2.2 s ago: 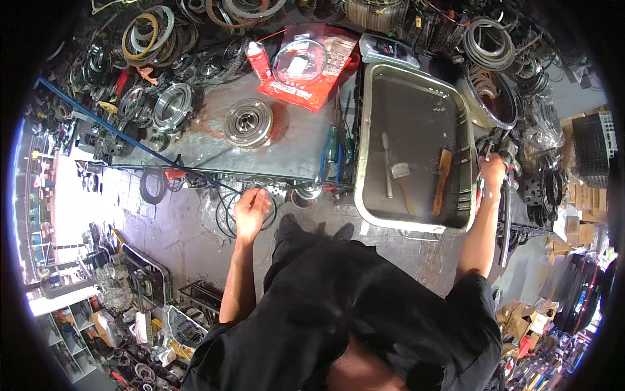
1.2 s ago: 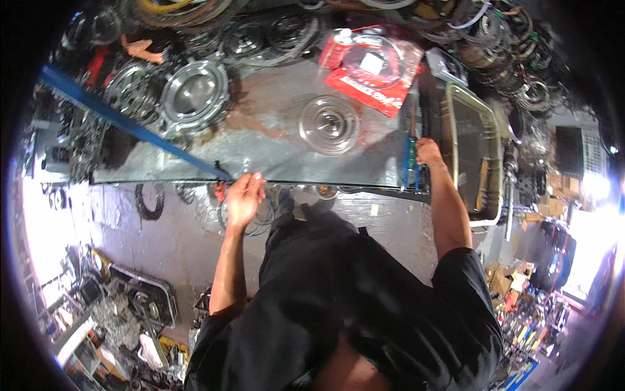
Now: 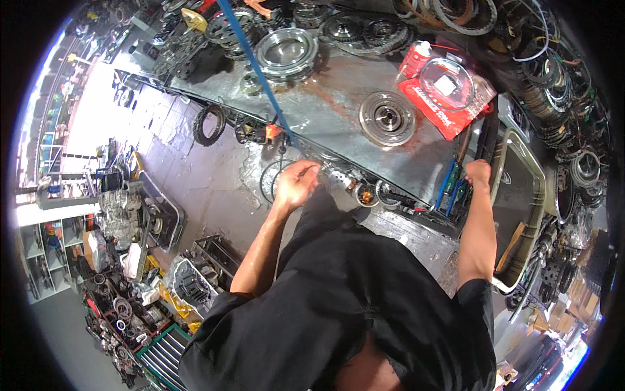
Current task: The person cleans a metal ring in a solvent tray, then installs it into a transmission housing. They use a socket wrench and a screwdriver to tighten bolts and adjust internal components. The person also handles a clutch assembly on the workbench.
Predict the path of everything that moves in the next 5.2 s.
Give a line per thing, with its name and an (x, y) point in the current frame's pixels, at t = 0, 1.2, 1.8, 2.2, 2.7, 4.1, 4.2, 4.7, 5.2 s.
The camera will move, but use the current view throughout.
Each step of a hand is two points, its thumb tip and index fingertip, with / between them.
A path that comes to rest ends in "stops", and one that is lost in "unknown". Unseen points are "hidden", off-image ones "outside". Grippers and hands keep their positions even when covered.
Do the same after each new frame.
orange air blow gun: (272, 132) (237, 160) (229, 196) (236, 159) (263, 128) (273, 128) stops
small blue-handled screwdriver: (305, 172) (205, 184) (212, 182) (205, 173) (228, 188) (411, 157) (417, 153) (431, 145) (415, 146)
left hand: (317, 169)/(320, 168) (198, 175)/(200, 167) (208, 181)/(208, 173) (201, 163)/(201, 151) (225, 184)/(231, 183) (366, 146)/(370, 131) (368, 146)/(372, 131) (373, 155)/(383, 141) (374, 155)/(384, 139)
right hand: (469, 164)/(469, 171) (236, 169)/(240, 160) (235, 202)/(241, 192) (239, 166)/(247, 159) (262, 136)/(276, 123) (406, 152)/(408, 148) (412, 148)/(414, 146) (425, 140)/(427, 142) (416, 147)/(415, 142)

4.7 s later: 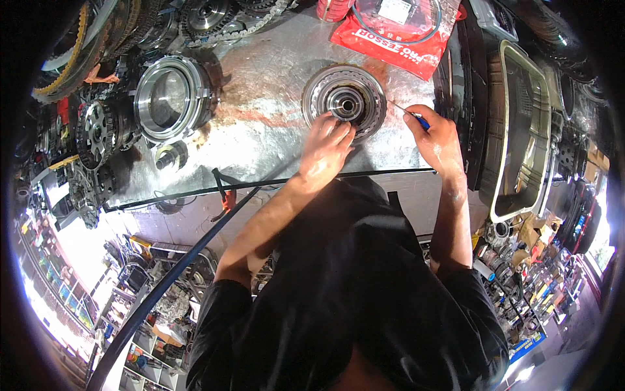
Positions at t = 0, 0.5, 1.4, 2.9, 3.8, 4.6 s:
small blue-handled screwdriver: (417, 118) (396, 125) (384, 120) (381, 113) (391, 120) hidden
steel clutch drum: (345, 103) (345, 106) (345, 106) (346, 103) (353, 105) (365, 116)
left hand: (349, 151)/(352, 130) (350, 153)/(353, 130) (353, 151)/(353, 130) (362, 147)/(358, 126) (359, 139)/(362, 114) (324, 90)/(357, 83)
right hand: (407, 116)/(409, 112) (398, 127)/(393, 119) (398, 129)/(392, 122) (383, 101)/(375, 119) (386, 117)/(380, 127) (359, 137)/(378, 99)

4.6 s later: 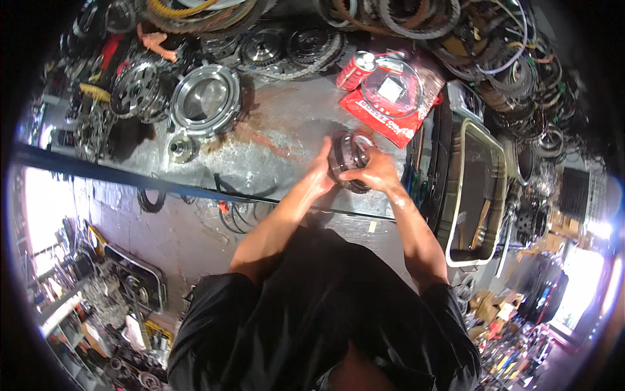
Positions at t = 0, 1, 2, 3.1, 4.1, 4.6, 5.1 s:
small blue-handled screwdriver: hidden (401, 162) (376, 222) (347, 229) (318, 193) (304, 176) (254, 159)
steel clutch drum: (352, 161) (362, 148) (353, 152) stops
stack of clutch plates: (337, 161) (297, 150) (324, 201) (320, 242) hidden hidden hidden
small splined steel hub: (182, 149) (182, 149) (182, 149) (182, 149) (182, 149) (181, 144) (170, 176)
left hand: (326, 137)/(350, 139) (303, 164)/(298, 149) (309, 195)/(306, 167) (322, 253)/(310, 237) (282, 238)/(282, 228) (190, 143)/(178, 139) (159, 180)/(165, 163)
right hand: (344, 176)/(363, 153) (387, 158)/(393, 163) (364, 214)/(369, 207) (341, 226)/(340, 223) (310, 202)/(316, 198) (294, 179)/(300, 174) (269, 162)/(269, 150)

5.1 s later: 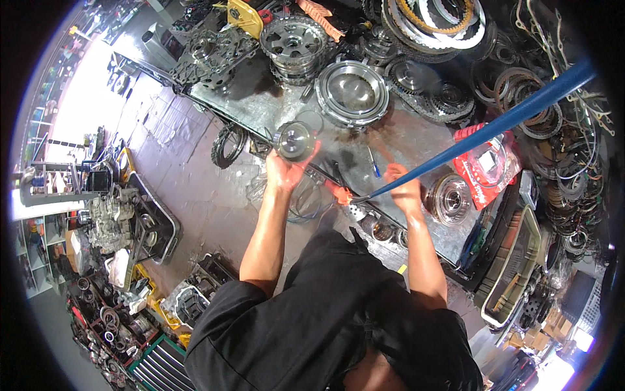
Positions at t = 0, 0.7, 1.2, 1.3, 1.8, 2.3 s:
small splined steel hub: (295, 141) (286, 174) (270, 193) (269, 192) (264, 209) (278, 196)
large round aluminum housing: (352, 93) (352, 93) (357, 72) (361, 69) (352, 93) (353, 96)
left hand: (282, 138)/(296, 126) (270, 165)/(284, 158) (253, 186)/(265, 177) (252, 184)/(264, 176) (246, 205)/(257, 192) (256, 195)/(269, 180)
right hand: (388, 175)/(391, 166) (354, 144)/(368, 118) (355, 97)/(363, 84) (357, 92)/(364, 80) (339, 127)/(347, 109) (354, 144)/(362, 132)

